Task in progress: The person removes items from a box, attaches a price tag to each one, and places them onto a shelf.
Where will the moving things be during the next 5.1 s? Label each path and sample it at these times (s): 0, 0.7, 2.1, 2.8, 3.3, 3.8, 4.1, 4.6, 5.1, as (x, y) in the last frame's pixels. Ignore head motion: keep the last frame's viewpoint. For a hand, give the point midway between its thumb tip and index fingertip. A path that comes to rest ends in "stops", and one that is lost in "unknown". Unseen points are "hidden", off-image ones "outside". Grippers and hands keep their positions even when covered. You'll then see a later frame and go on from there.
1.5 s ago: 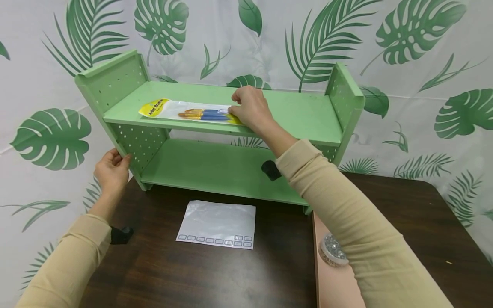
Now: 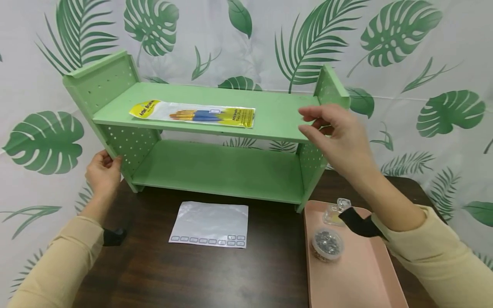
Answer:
left hand: (118, 153) (118, 153) (114, 157) (188, 196) (285, 230) (322, 241) (331, 241) stops
right hand: (302, 121) (394, 191) (385, 245) stops

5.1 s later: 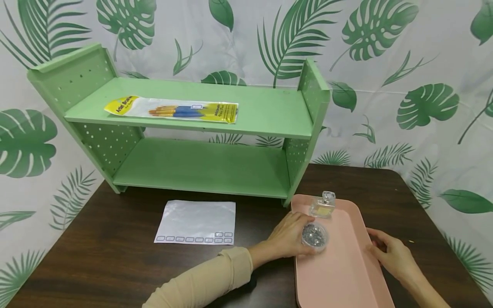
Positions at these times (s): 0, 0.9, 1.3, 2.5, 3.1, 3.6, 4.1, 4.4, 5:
round clear container of metal pins: (313, 237) (309, 229) (286, 229) (229, 267) stops
left hand: (317, 235) (314, 227) (291, 229) (234, 267) (233, 270) (230, 261) (173, 210) (166, 210) (169, 213)

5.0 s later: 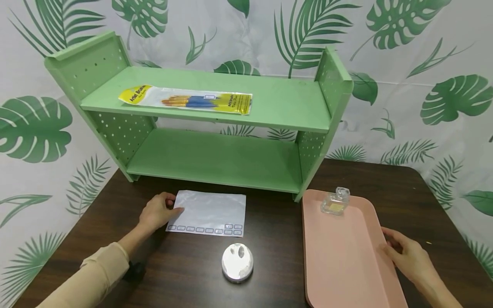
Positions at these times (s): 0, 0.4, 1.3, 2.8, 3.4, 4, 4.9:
white sheet of price labels: (207, 213) (207, 213) (207, 213) (206, 215) (209, 214) (213, 210) (216, 207)
small blue-bordered price label: (229, 226) (229, 226) (228, 226) (225, 231) (229, 228) (235, 223) (238, 220)
right hand: (384, 237) (389, 228) (253, 215) (244, 212) (248, 205) (242, 219) (243, 219)

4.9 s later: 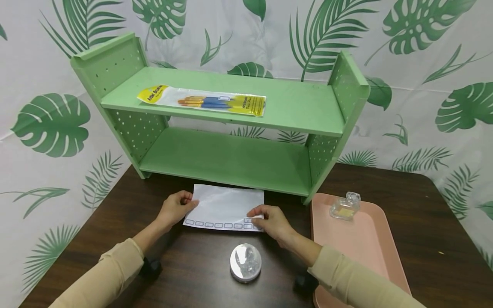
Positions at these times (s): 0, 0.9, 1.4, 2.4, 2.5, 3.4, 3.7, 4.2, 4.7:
small blue-bordered price label: (247, 221) (248, 217) (249, 219) (252, 215) (252, 214) (257, 211) (257, 212) stops
right hand: (252, 219) (253, 217) (254, 219) (257, 216) (257, 215) (261, 211) (261, 211) (260, 215) (262, 216)

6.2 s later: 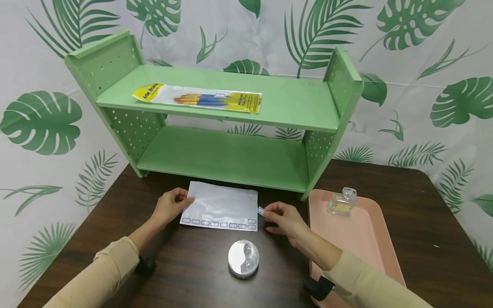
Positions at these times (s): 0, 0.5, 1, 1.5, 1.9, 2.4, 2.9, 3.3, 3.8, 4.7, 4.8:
round clear container of metal pins: (243, 258) (243, 258) (243, 258) (243, 258) (243, 258) (243, 258) (243, 257) (245, 256) (249, 247) (249, 242) (249, 241)
small blue-bordered price label: (261, 210) (261, 218) (260, 225) (256, 235) (254, 245) (248, 266) (242, 276) (244, 275) (249, 264) (250, 258) (250, 257)
left hand: (194, 198) (191, 195) (231, 211) (254, 235) (252, 245) (244, 267) (239, 281) (241, 278) (245, 267) (246, 261) (247, 261)
right hand: (267, 212) (268, 218) (266, 225) (262, 234) (259, 244) (254, 266) (249, 278) (251, 276) (256, 266) (259, 258) (259, 258)

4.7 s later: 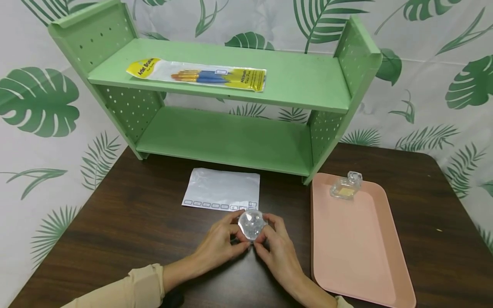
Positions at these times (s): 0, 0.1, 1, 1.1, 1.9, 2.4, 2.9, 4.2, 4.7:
left hand: (248, 245) (249, 245) (247, 244) (246, 244) (244, 241) (236, 228) (185, 161) (119, 118) (119, 118)
right hand: (261, 243) (261, 243) (261, 225) (261, 225) (260, 226) (259, 225) (259, 224) (257, 225) (254, 218)

